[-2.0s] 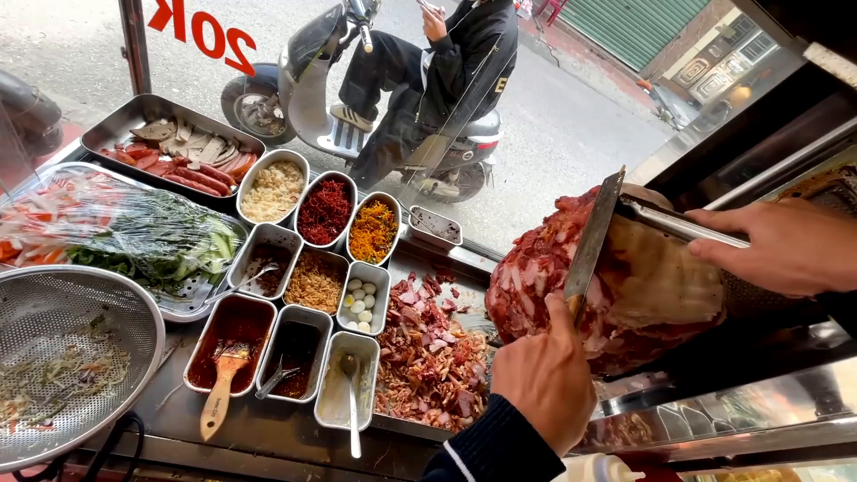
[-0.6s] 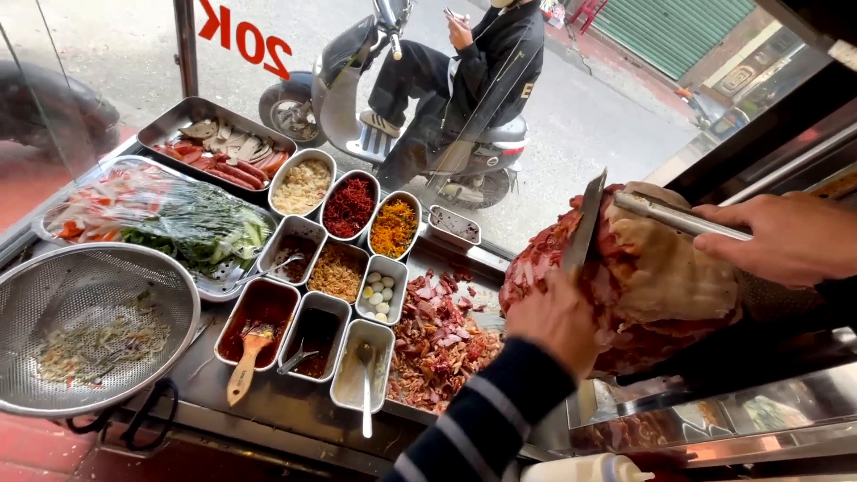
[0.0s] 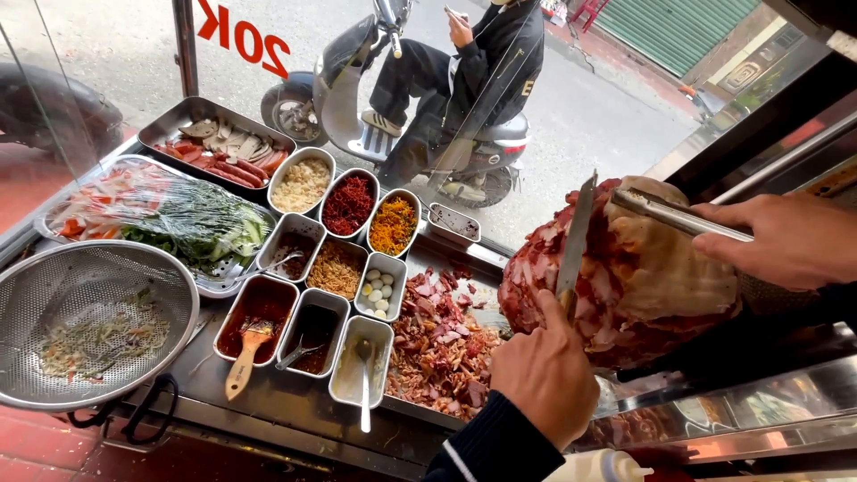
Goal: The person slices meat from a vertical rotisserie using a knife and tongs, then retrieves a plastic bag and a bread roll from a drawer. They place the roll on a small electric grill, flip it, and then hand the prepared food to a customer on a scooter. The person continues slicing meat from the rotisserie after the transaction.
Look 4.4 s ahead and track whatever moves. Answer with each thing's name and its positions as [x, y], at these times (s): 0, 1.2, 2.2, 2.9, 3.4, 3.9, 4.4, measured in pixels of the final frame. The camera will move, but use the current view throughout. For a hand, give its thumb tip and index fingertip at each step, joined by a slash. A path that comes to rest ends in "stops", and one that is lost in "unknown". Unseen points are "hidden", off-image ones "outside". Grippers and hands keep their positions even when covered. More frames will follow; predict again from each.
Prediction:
wooden-handled knife: [574, 252] [553, 268] [545, 269] [550, 276] [546, 263] [546, 251] [524, 294]
left hand: [561, 345]/[546, 294] [548, 343]/[531, 302] [537, 347]/[522, 298] [540, 362]/[527, 311] [540, 324]/[524, 309] [538, 318]/[528, 286] [517, 368]/[498, 333]
right hand: [695, 241]/[700, 206] [702, 246]/[699, 209] [691, 244]/[696, 208] [695, 248]/[699, 208] [697, 250]/[698, 211] [706, 244]/[711, 207] [720, 242]/[713, 206]

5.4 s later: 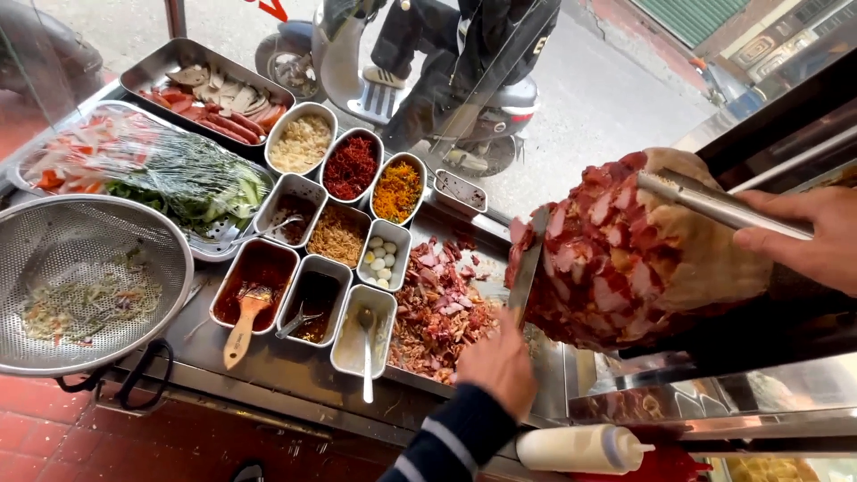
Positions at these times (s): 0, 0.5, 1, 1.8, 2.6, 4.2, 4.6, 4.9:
wooden-handled knife: [525, 274] [493, 313] [604, 215] [628, 213] [610, 211] [576, 231] [573, 233] [567, 222]
left hand: [510, 339]/[501, 304] [495, 375]/[475, 339] [575, 319]/[566, 263] [610, 314]/[592, 259] [600, 286]/[574, 250] [566, 317]/[547, 271] [570, 311]/[546, 264] [574, 295]/[552, 277]

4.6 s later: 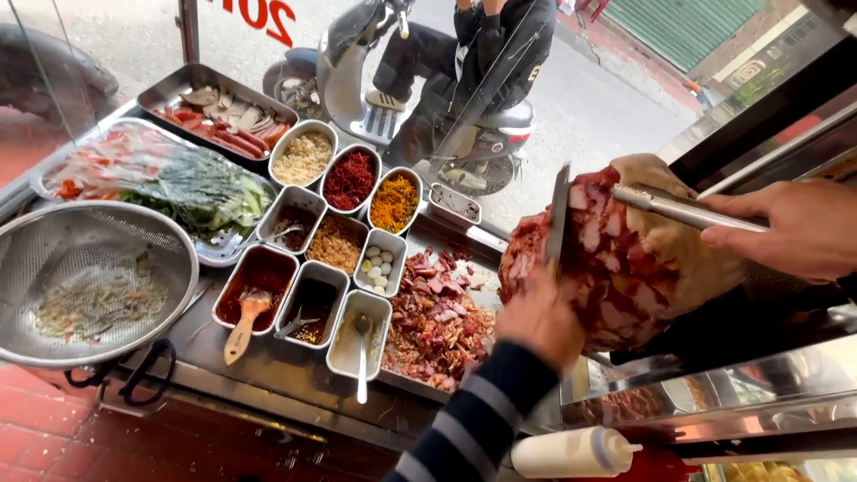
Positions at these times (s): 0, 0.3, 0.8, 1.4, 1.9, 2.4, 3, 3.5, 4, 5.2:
wooden-handled knife: [556, 230] [551, 220] [531, 269] [536, 234] [521, 271] [517, 242] [489, 321] [447, 326] [442, 308] [427, 329]
metal tongs: [690, 212] [693, 206] [689, 205] [686, 206] [685, 207] [690, 209] [694, 209] [700, 242] [488, 375] [462, 325]
left hand: [553, 304]/[532, 261] [558, 289]/[538, 274] [522, 352]/[507, 314] [536, 287]/[516, 269] [523, 350]/[507, 317] [528, 302]/[503, 276] [497, 390]/[470, 350] [432, 384]/[423, 350] [434, 396]/[432, 336] [117, 429]/[153, 393]
right hand: [705, 228]/[707, 186] [708, 230]/[711, 191] [701, 232]/[705, 184] [699, 233]/[707, 194] [698, 236]/[705, 192] [704, 235]/[704, 197] [711, 235]/[707, 195] [718, 285]/[723, 228] [481, 401]/[490, 405] outside/[187, 480]

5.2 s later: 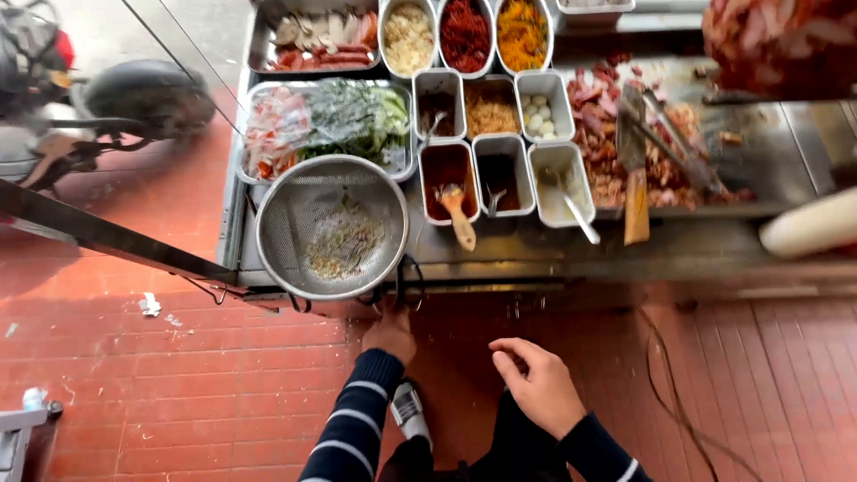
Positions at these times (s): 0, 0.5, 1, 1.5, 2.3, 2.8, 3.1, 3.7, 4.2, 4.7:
steel drawer: [408, 303] [403, 349] stops
clear plastic bag: hidden [309, 348] [320, 346] [228, 383] [428, 399] [441, 431] [455, 401] [445, 392] [426, 362] [431, 321]
brown paper sleeve: hidden [494, 332] [494, 332] [494, 332] [494, 332] [494, 332] [494, 332] [494, 332] [494, 332] [478, 343]
left hand: [403, 332]/[408, 303] [400, 448]/[403, 426] [327, 332]/[304, 329] [229, 417]/[247, 401] [436, 384]/[390, 404] [441, 429]/[399, 427] [391, 411]/[375, 363] [398, 390]/[406, 321] [442, 375]/[440, 385] [423, 346]/[435, 305]
right hand: [499, 356]/[490, 350] [448, 393]/[447, 380] [379, 392]/[378, 380] [273, 435]/[268, 356] [457, 352]/[463, 343] [470, 427]/[465, 426] [526, 379]/[518, 365] [466, 372]/[493, 347] [452, 364]/[481, 334] [494, 318]/[498, 321]

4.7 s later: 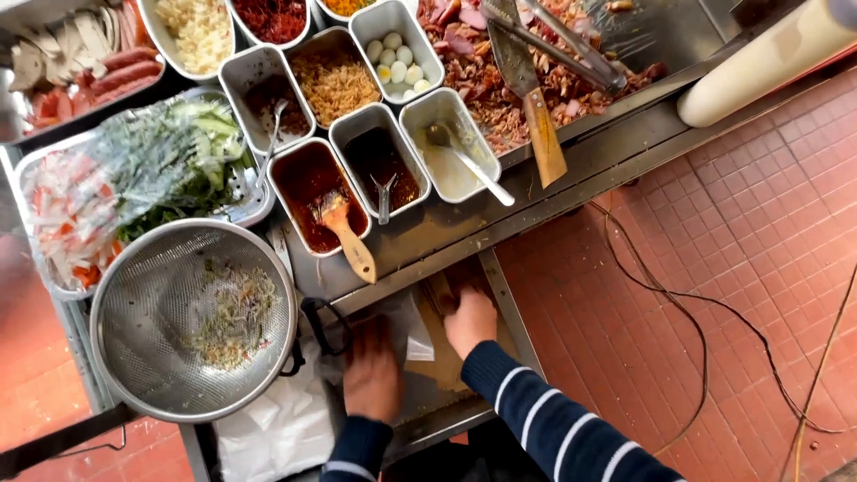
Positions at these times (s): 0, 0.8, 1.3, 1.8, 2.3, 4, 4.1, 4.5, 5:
clear plastic bag: [382, 341] [375, 365] hidden hidden hidden hidden hidden hidden hidden
brown paper sleeve: [442, 332] [477, 392] outside outside outside hidden outside outside outside
left hand: [387, 363]/[381, 317] [457, 418]/[454, 420] outside outside outside unknown
right hand: [448, 300]/[454, 300] [476, 456]/[479, 441] outside outside outside outside outside outside outside

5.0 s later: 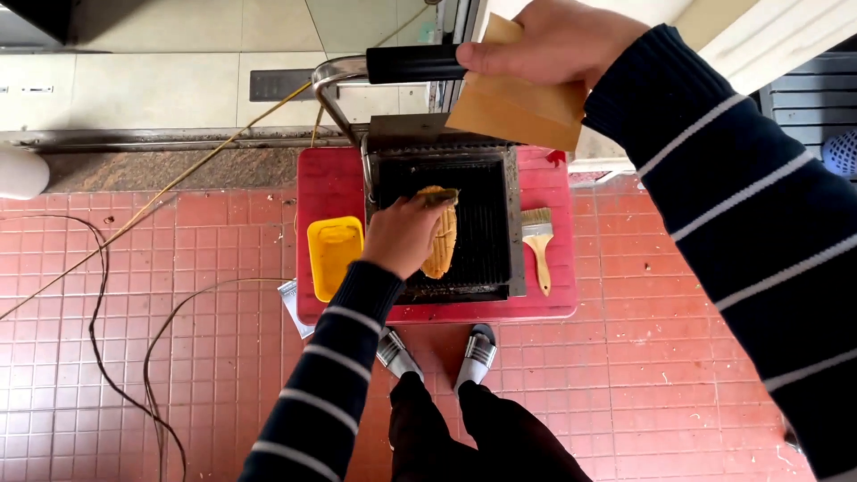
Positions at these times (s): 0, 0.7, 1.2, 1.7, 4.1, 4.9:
metal tongs: hidden hidden hidden hidden outside [436, 291]
brown paper sleeve: [520, 96] [512, 106] [531, 135] [518, 361] [486, 317] [563, 63]
dark basting brush: [428, 202] [437, 268] [383, 275] [332, 268] [347, 287] [347, 287]
sandwich grill lid: [435, 118] [433, 126] [429, 141] [455, 215] [458, 202] [471, 140]
left hand: [432, 220]/[451, 202] [433, 278]/[440, 270] [384, 304]/[398, 276] [348, 302]/[346, 269] outside [433, 311]/[444, 333]
right hand: [459, 58]/[512, 79] [454, 61]/[515, 85] [463, 102]/[512, 132] [458, 345]/[489, 327] [460, 318]/[490, 322] [468, 88]/[529, 126]

